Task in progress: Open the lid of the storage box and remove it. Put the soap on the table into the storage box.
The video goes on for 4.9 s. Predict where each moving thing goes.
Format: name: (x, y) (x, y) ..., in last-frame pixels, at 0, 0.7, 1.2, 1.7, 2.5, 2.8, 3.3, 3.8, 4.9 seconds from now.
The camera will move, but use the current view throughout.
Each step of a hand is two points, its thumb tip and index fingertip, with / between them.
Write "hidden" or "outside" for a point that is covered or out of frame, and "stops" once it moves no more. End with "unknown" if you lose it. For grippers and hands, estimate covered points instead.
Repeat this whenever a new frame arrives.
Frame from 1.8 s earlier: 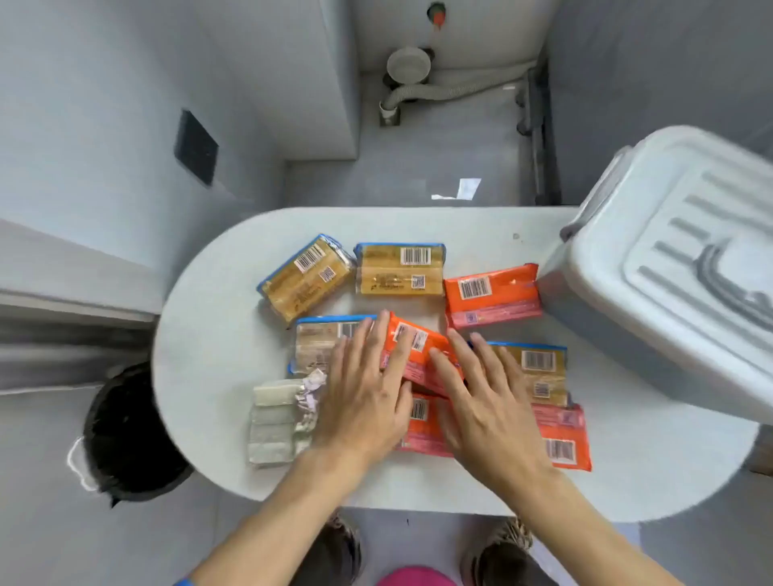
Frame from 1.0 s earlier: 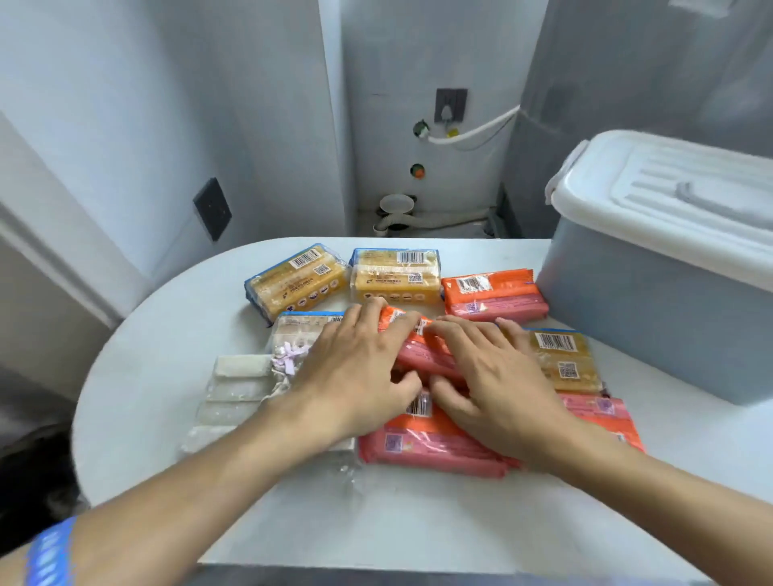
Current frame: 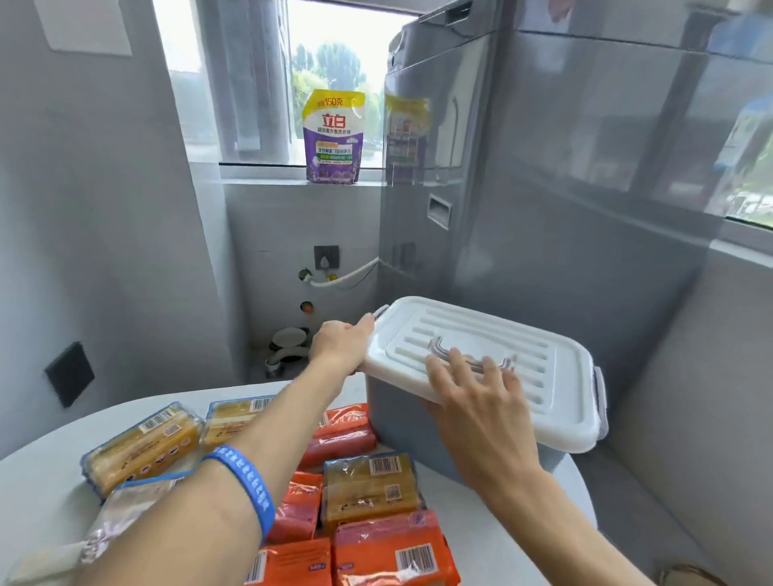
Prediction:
blue plastic storage box: (429, 429) (429, 429) (429, 429) (429, 429) (466, 396) (387, 300) (350, 283) (443, 333) (476, 382)
white box lid with handle: (481, 365) (471, 357) (470, 362) (477, 358) (626, 316) (621, 335) (505, 414) (474, 463) (474, 463)
left hand: (368, 319)/(364, 350) (461, 360)/(467, 366) (455, 368)/(468, 356) (401, 341)/(365, 328) (441, 404)/(454, 400) (362, 346)/(384, 339) (338, 333)/(352, 320) (424, 366)/(436, 355) (401, 345)/(384, 322)
right hand: (448, 414)/(447, 371) (500, 376)/(494, 383) (613, 412)/(596, 426) (571, 374)/(591, 382) (694, 391)/(720, 385) (685, 412)/(692, 403) (585, 430)/(606, 420) (642, 365)/(628, 361) (580, 357)/(573, 354)

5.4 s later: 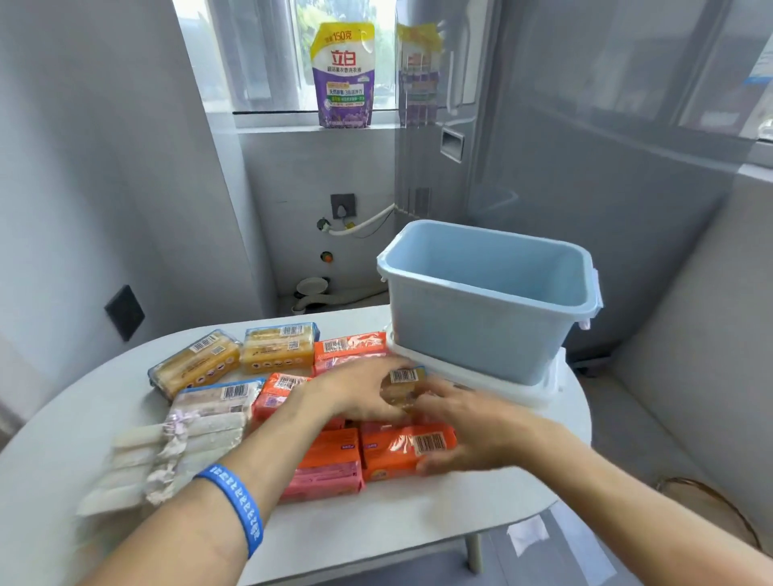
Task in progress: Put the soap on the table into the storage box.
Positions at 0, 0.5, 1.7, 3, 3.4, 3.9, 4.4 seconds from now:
yellow soap bar in blue-edged wrapper: (399, 387) (398, 398) (446, 264) hidden hidden hidden hidden
orange wrapped soap bar: (351, 352) (351, 352) (351, 352) (351, 352) (344, 355) (356, 312) (493, 246)
orange wrapped soap bar: (283, 394) (283, 394) hidden (314, 409) (310, 405) (251, 289) (364, 251)
orange wrapped soap bar: (407, 448) (420, 458) (516, 288) hidden hidden hidden hidden
left hand: (412, 413)/(421, 367) (405, 421)/(417, 372) (456, 280)/(435, 273) (312, 413)/(332, 386) (302, 424)/(334, 368) (248, 286)/(260, 264) (367, 226)/(380, 236)
right hand: (420, 463)/(409, 418) (439, 492)/(417, 421) (508, 285)/(513, 275) (360, 310)/(344, 306) (339, 379)/(343, 331) (361, 290)/(339, 310) (483, 213)/(474, 224)

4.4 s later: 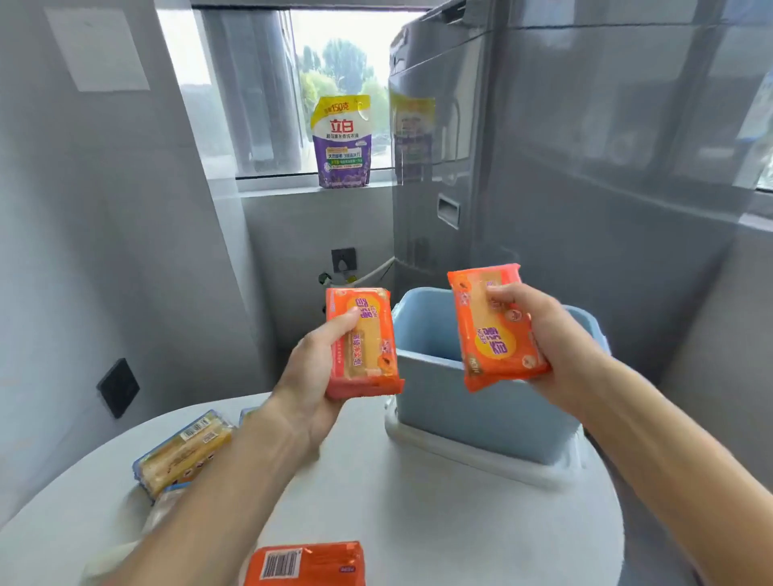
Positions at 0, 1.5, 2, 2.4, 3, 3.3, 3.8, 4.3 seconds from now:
yellow soap bar in blue-edged wrapper: (250, 417) (250, 417) (274, 435) (266, 380) (394, 325) (470, 314) (482, 361) (483, 362)
orange wrapped soap bar: (306, 565) (306, 565) outside (353, 437) (486, 327) (524, 315) (530, 362) (514, 369)
left hand: (364, 315)/(378, 322) (298, 393)/(307, 375) (298, 449)/(282, 404) (266, 353)/(292, 364) (396, 294)/(405, 299) (484, 303)/(460, 304) (470, 366)/(461, 355) (461, 366)/(471, 348)
right hand: (484, 298)/(476, 307) (383, 343)/(374, 327) outside/(291, 550) (350, 430)/(322, 431) (475, 311)/(473, 313) (520, 308)/(529, 289) (535, 341)/(536, 346) (516, 380)/(509, 376)

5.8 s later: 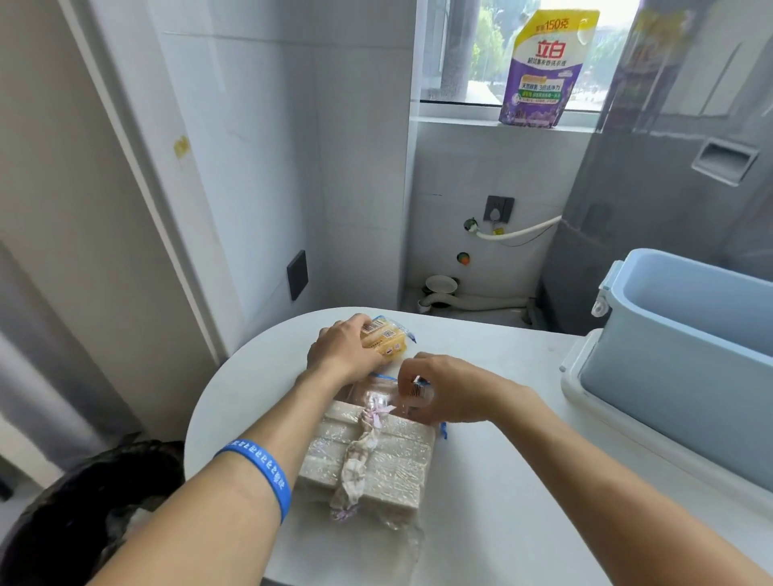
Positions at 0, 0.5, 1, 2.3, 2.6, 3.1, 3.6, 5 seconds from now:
blue plastic storage box: (688, 362) (688, 362) (688, 362) (688, 362) (688, 362) (688, 362) (688, 362) (728, 387)
yellow soap bar in blue-edged wrapper: (384, 338) (411, 278) (605, 284) (701, 320) (695, 330) (463, 328) stops
pale soap bar in blue-edged wrapper: (399, 396) (469, 371) outside outside outside outside stops
white soap bundle in clear plastic: (362, 457) (362, 457) (362, 457) (362, 457) (362, 457) (362, 457) (424, 419) (531, 319)
left hand: (382, 358)/(370, 323) (407, 265)/(434, 278) (633, 281)/(643, 278) (707, 313)/(659, 321) (714, 325)/(653, 343) (455, 311)/(446, 286) (402, 279)/(403, 267) (658, 330)/(603, 291)
right hand: (395, 414)/(406, 396) (463, 375)/(473, 354) outside/(767, 272) outside/(769, 358) outside (458, 445)/(458, 394) (412, 456)/(436, 372) outside

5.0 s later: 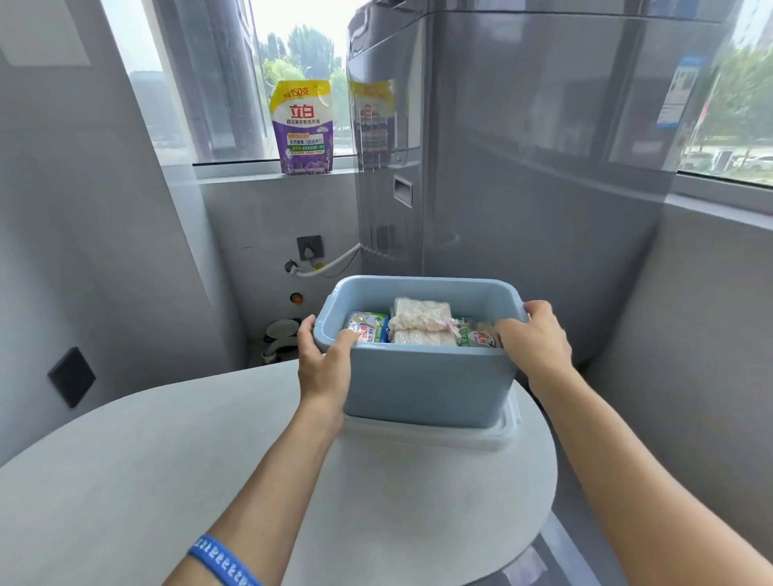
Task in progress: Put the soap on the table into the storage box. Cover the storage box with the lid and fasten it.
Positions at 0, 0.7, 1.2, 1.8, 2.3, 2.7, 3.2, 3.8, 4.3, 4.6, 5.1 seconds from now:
blue plastic storage box: (423, 356) (372, 328) (262, 395) (250, 396) (247, 392) (241, 432) (241, 432) (241, 432) (241, 432) (241, 432) (236, 428)
white box lid with handle: (429, 433) (429, 433) (429, 433) (433, 398) (463, 403) (414, 326) (241, 359) (255, 355) (252, 356) (252, 356) (248, 350)
left hand: (351, 334)/(322, 313) (277, 320)/(256, 299) (159, 390)/(117, 377) (337, 387)/(322, 374) (335, 379)/(320, 367) (274, 368)/(285, 349) (140, 370)/(149, 364) (157, 391)/(173, 395) (154, 387)/(135, 377) (153, 384)/(166, 372) (164, 379)/(157, 346)
right hand: (508, 331)/(523, 309) (471, 320)/(465, 307) (358, 357)/(356, 348) (402, 448)/(418, 406) (429, 435)/(463, 410) (390, 354)/(418, 339) (250, 411)/(263, 364) (346, 341)/(363, 358) (368, 329)/(387, 352) (369, 329)/(390, 353) (353, 338)/(354, 317)

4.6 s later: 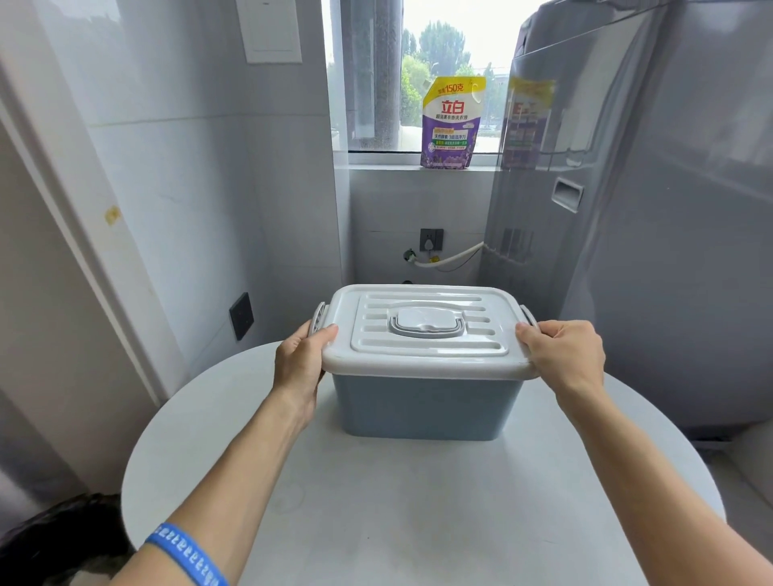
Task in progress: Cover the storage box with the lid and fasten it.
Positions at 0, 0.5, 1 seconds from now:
blue plastic storage box: (426, 396) (422, 386) (422, 336)
white box lid with handle: (428, 327) (425, 321) (423, 285)
left hand: (336, 333)/(344, 326) (343, 332)/(340, 303) (354, 301)/(354, 275)
right hand: (525, 327)/(541, 355) (507, 332)/(511, 312) (494, 302)/(496, 282)

